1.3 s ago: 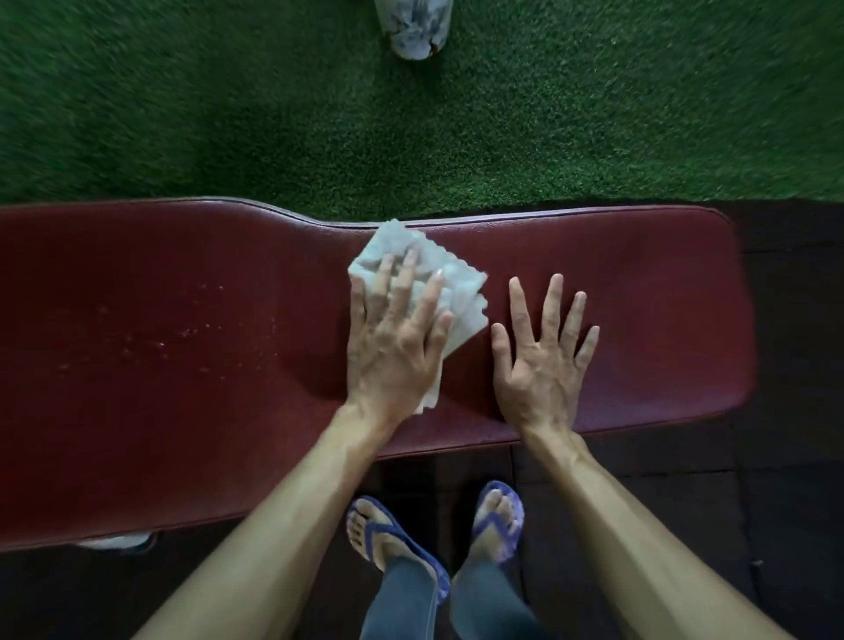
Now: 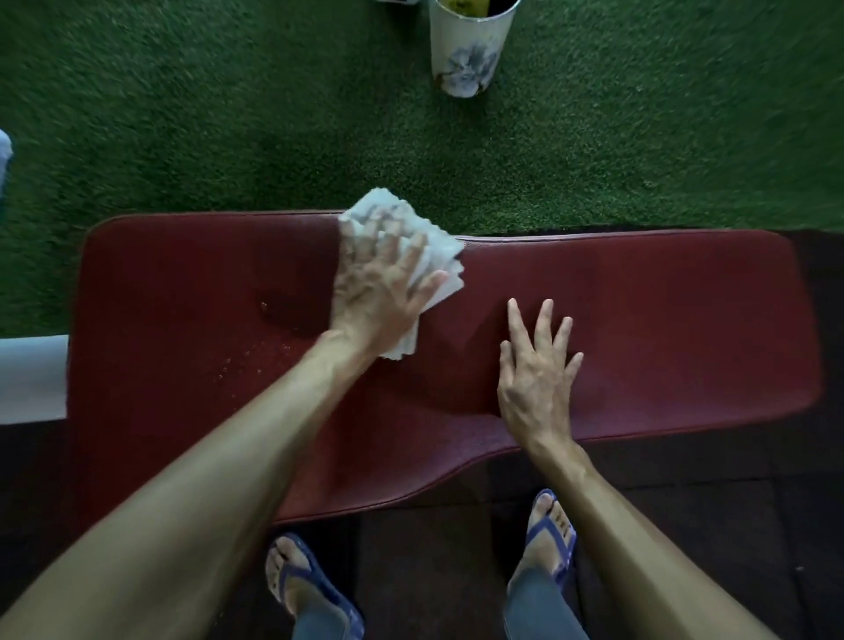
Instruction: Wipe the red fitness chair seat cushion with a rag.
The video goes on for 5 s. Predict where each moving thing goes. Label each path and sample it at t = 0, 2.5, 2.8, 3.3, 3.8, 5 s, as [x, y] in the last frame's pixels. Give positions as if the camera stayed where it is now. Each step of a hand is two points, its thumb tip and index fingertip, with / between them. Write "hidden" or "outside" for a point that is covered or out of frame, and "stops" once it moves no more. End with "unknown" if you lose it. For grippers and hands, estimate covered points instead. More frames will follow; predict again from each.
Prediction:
white cloth rag: [400, 264] [223, 461] [292, 300] [330, 352] [493, 372] [617, 307]
left hand: [434, 274]/[413, 241] [244, 488]/[246, 440] [331, 296]/[310, 269] [357, 340]/[337, 317] [524, 387]/[501, 356] [651, 314]/[630, 282]
right hand: [506, 343]/[514, 303] [412, 377]/[428, 330] [447, 381]/[453, 333] [521, 383]/[529, 335] [593, 362]/[600, 317] [699, 348]/[712, 310]

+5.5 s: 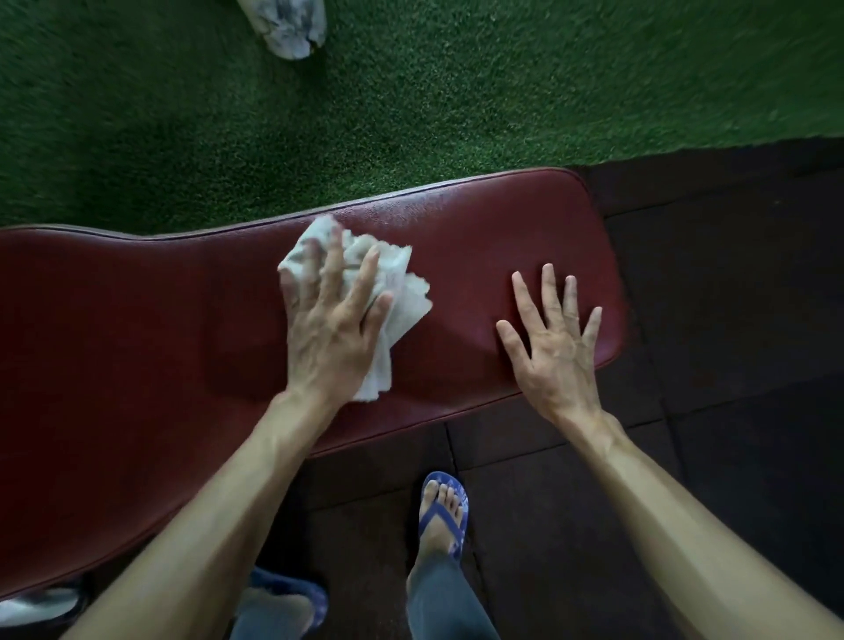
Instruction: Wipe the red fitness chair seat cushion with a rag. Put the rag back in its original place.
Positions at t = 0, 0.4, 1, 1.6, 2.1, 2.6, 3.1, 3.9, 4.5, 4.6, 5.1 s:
white cloth rag: [355, 296] [394, 367] [442, 291] [515, 285] [487, 292] [475, 281] [473, 278] outside outside outside outside
left hand: [385, 296]/[371, 254] [422, 388]/[409, 340] [447, 295]/[439, 246] [353, 289]/[331, 242] [354, 292]/[329, 242] [357, 292]/[329, 242] [358, 295]/[330, 245] [426, 501]/[371, 505] outside outside outside
right hand: [504, 323]/[519, 275] [506, 323]/[523, 274] [537, 309]/[542, 277] [489, 307]/[511, 270] [463, 327]/[483, 282] [436, 318]/[467, 267] [423, 315]/[461, 257] outside/[605, 636] outside outside outside

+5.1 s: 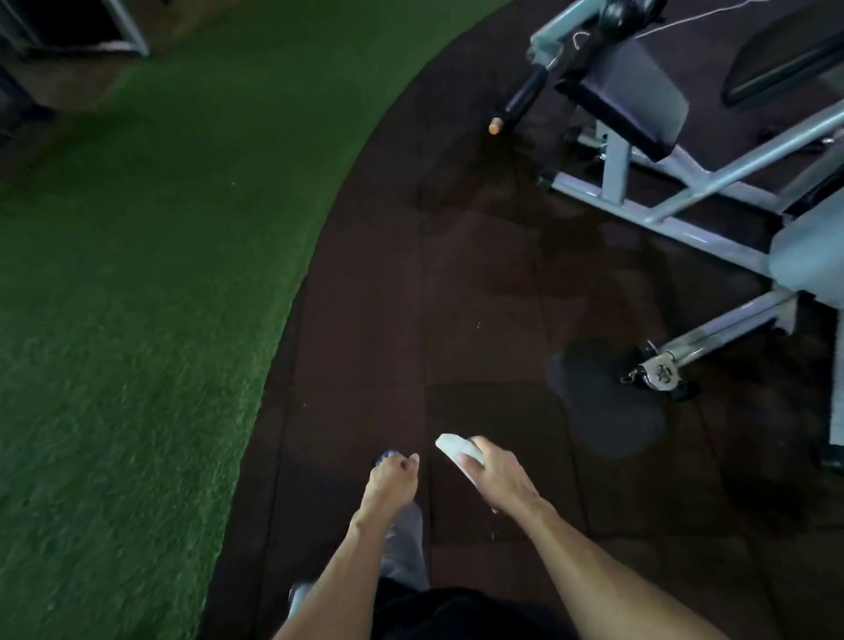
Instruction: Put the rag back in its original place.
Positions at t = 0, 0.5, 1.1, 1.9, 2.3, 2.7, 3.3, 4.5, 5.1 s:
white cloth rag: [460, 451] [425, 225] [425, 63] outside outside outside outside outside outside
left hand: [413, 454]/[408, 474] [394, 212]/[391, 234] [399, 61]/[397, 79] outside outside outside outside outside outside
right hand: [460, 453]/[465, 452] [423, 215]/[427, 223] [422, 52]/[426, 65] outside outside outside outside outside outside

